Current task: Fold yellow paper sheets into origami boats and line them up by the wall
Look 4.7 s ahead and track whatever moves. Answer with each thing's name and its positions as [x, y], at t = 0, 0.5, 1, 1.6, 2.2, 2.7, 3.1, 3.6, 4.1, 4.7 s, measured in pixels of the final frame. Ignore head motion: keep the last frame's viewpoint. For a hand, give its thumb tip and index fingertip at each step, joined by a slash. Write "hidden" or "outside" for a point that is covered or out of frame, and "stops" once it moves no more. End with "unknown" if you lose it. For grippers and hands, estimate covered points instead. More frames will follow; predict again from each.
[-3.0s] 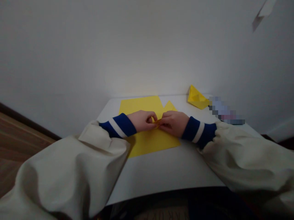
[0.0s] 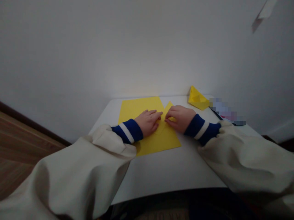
partly folded yellow paper: [164, 119] [166, 119] [165, 114] [157, 110] [160, 121] [161, 121] [160, 120] [161, 121] [163, 123] [164, 122]
left hand: [157, 123]/[162, 115] [158, 124]/[163, 116] [157, 123]/[159, 111] [157, 116]/[152, 96] [160, 132]/[161, 118] [156, 129]/[160, 121] [162, 128]/[166, 120] [160, 129]/[165, 123] [161, 129]/[165, 129] [162, 130]/[170, 128]
right hand: [166, 120]/[167, 119] [169, 118]/[175, 112] [168, 113]/[164, 102] [167, 122]/[158, 110] [173, 122]/[169, 120] [173, 123]/[171, 121] [168, 124]/[168, 124] [173, 123]/[174, 124] [170, 125]/[173, 124] [169, 126]/[175, 123]

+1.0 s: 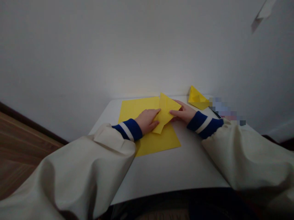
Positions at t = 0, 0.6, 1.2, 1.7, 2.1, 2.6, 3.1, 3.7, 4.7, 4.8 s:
partly folded yellow paper: [165, 112] [158, 109] [160, 119] [162, 119] [161, 119] [162, 120] [164, 121] stops
left hand: [158, 122]/[160, 110] [158, 115]/[153, 94] [161, 130]/[162, 117] [157, 127]/[161, 119] [163, 127]/[167, 119] [161, 127]/[166, 121] [162, 128]/[166, 127] [163, 128]/[171, 127] [162, 128]/[168, 129] [161, 128]/[167, 129]
right hand: [169, 111]/[165, 101] [168, 121]/[159, 109] [173, 120]/[170, 119] [174, 122]/[171, 120] [169, 122]/[169, 123] [173, 122]/[175, 123] [171, 123]/[174, 122] stops

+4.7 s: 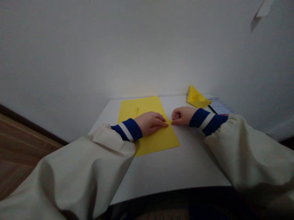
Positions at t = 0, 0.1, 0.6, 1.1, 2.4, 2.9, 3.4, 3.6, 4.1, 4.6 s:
partly folded yellow paper: [164, 120] [164, 121] [162, 121] [164, 119] [160, 119] [161, 117] [157, 101] [156, 101] [156, 103] [158, 106]
left hand: [162, 126]/[168, 127] [161, 126]/[167, 127] [159, 126]/[165, 120] [161, 126]/[169, 122] [159, 126]/[165, 115] [161, 125]/[167, 110] [159, 112]/[166, 105] [161, 108]/[155, 84] [163, 109]/[145, 83] [165, 110]/[149, 83]
right hand: [172, 123]/[174, 121] [173, 123]/[174, 122] [172, 122]/[171, 121] [172, 122]/[174, 121] [167, 123]/[170, 119] [166, 121]/[167, 113] [166, 121]/[171, 117] [167, 121]/[172, 118] [161, 123]/[166, 122] [159, 116]/[162, 110]

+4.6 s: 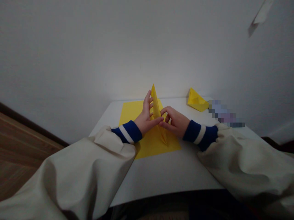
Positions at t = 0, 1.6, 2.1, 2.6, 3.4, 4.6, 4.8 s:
partly folded yellow paper: [158, 114] [163, 114] [164, 119] [164, 121] [163, 122] [161, 121] [161, 121]
left hand: [164, 117]/[149, 92] [165, 122]/[163, 101] [155, 117]/[162, 110] [153, 119]/[157, 114] [150, 122]/[157, 115] stops
right hand: [158, 123]/[162, 117] [164, 117]/[159, 105] [172, 118]/[164, 112] [172, 118]/[167, 115] [177, 119]/[171, 119] [171, 123]/[168, 123] [172, 124]/[169, 126]

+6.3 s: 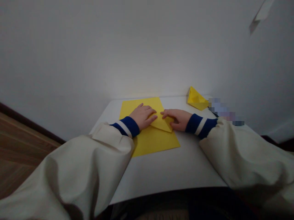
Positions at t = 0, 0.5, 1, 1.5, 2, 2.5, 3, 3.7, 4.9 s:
left hand: [156, 117]/[156, 113] [156, 120]/[159, 110] [155, 120]/[157, 111] [151, 119]/[155, 112] [155, 126]/[155, 111] [155, 129]/[159, 116] [157, 125]/[161, 121] [158, 127]/[161, 118] [164, 129]/[161, 113]
right hand: [171, 124]/[163, 118] [167, 123]/[160, 114] [170, 119]/[166, 114] [172, 116]/[174, 117] [171, 120]/[164, 115] [168, 132]/[163, 117] [169, 131]/[162, 117] [168, 125]/[162, 120] [170, 126]/[169, 123]

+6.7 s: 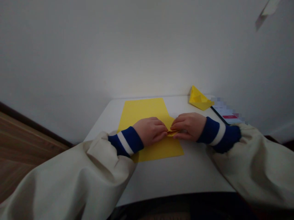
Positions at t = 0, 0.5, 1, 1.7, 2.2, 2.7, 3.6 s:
partly folded yellow paper: [169, 127] [170, 130] [169, 132] [168, 134] [166, 134] [166, 130] [167, 135]
left hand: [167, 134]/[167, 133] [165, 135]/[163, 133] [164, 126]/[157, 131] [162, 128]/[154, 134] [159, 125]/[153, 132] [159, 124]/[155, 129] [165, 129]/[161, 132]
right hand: [173, 137]/[172, 133] [178, 131]/[177, 131] [177, 128]/[179, 129] [183, 131]/[185, 132] [182, 129]/[179, 127] [181, 126]/[182, 126] [179, 130]/[180, 131]

